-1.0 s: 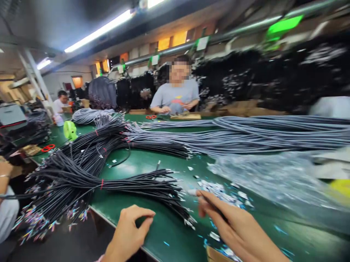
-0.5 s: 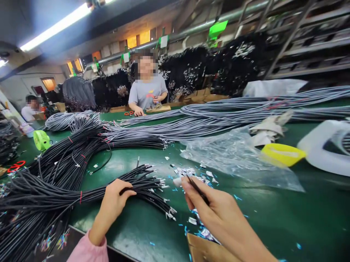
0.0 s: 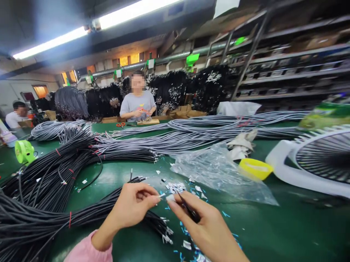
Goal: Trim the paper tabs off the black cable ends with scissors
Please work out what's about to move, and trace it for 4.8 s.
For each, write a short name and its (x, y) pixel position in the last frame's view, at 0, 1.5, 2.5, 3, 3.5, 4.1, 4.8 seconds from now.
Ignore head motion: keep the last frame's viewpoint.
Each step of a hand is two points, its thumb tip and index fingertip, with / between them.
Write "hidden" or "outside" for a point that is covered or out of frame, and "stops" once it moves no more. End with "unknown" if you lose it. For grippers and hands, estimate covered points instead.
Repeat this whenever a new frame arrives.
black thread snips: (189, 208) (187, 213) hidden hidden hidden (195, 217) (195, 205)
black cable: (143, 198) (150, 218) (143, 216) (145, 216) (143, 217) (153, 220) (148, 217)
left hand: (164, 198)/(165, 200) (163, 210)/(167, 226) (154, 209)/(152, 221) (153, 209)/(155, 222) (157, 208)/(154, 220) (156, 215)/(160, 226) (156, 210)/(160, 218)
right hand: (167, 196)/(172, 212) (166, 201)/(178, 226) unknown

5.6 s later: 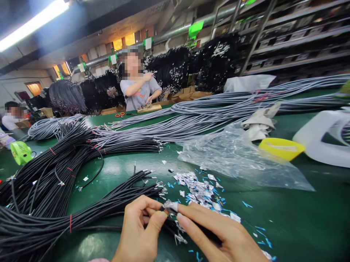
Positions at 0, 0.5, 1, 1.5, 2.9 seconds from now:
black thread snips: (211, 225) (209, 237) (212, 228) hidden (211, 230)
black cable: (149, 216) (149, 220) (155, 224) (153, 241) (155, 226)
left hand: (170, 208)/(166, 214) (172, 208)/(167, 217) (171, 221)/(174, 223) (170, 236)/outside (173, 224)/(169, 232)

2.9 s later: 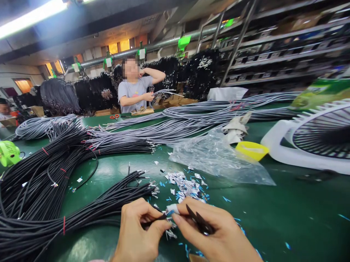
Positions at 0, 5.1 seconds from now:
black thread snips: (200, 221) (190, 213)
left hand: (167, 219)/(163, 227) (168, 221)/(165, 234)
right hand: (172, 209)/(183, 233) (167, 209)/(171, 218)

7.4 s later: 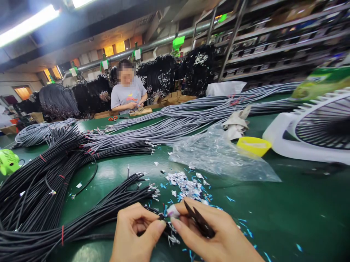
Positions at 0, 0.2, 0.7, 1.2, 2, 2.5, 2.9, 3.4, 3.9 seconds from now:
black thread snips: (200, 221) (199, 218) (201, 213) (198, 208) (196, 214) (205, 244) (202, 232) (200, 216) (204, 235)
left hand: (162, 220)/(164, 227) (165, 221)/(164, 230) (163, 223)/(165, 231) (161, 222)/(163, 232) (160, 220)/(166, 236) (160, 219)/(163, 236) (157, 215)/(159, 229) (158, 217)/(161, 232) (157, 219)/(164, 234)
right hand: (171, 212)/(175, 227) (170, 210)/(171, 225) (171, 212)/(170, 220) (166, 207)/(170, 221) (171, 211)/(165, 218) (178, 215)/(175, 229) unknown

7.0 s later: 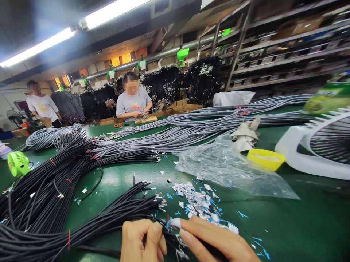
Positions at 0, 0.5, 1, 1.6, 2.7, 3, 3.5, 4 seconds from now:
black thread snips: hidden hidden hidden (193, 221) (208, 231) (200, 234) (208, 231) (217, 258)
black cable: (145, 237) (151, 243) (154, 241) (156, 240) (151, 238) (150, 240) stops
left hand: (156, 218)/(162, 258) (168, 229)/(168, 250) (163, 228)/(166, 249) (170, 233)/(168, 249) (167, 228)/(164, 247) (167, 229)/(162, 246) (168, 229)/(163, 247) (163, 224)/(160, 243)

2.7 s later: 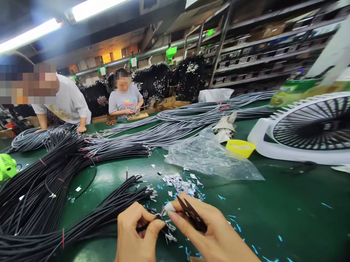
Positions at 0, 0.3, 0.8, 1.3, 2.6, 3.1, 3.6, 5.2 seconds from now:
black thread snips: (192, 214) (186, 218) (192, 214) (199, 236) (221, 213) (230, 218) (243, 223) hidden
black cable: (143, 227) (142, 228) (143, 228) (141, 228) hidden outside outside hidden
left hand: (157, 216)/(155, 233) (157, 217)/(153, 233) (158, 217)/(154, 234) (154, 212)/(151, 230) (153, 215)/(150, 233) (128, 226)/(131, 218) (108, 213)/(108, 216) (146, 210)/(153, 214)
right hand: (168, 208)/(175, 226) (167, 207)/(167, 222) (167, 206)/(168, 219) (167, 218)/(168, 228) (188, 210)/(177, 221) unknown

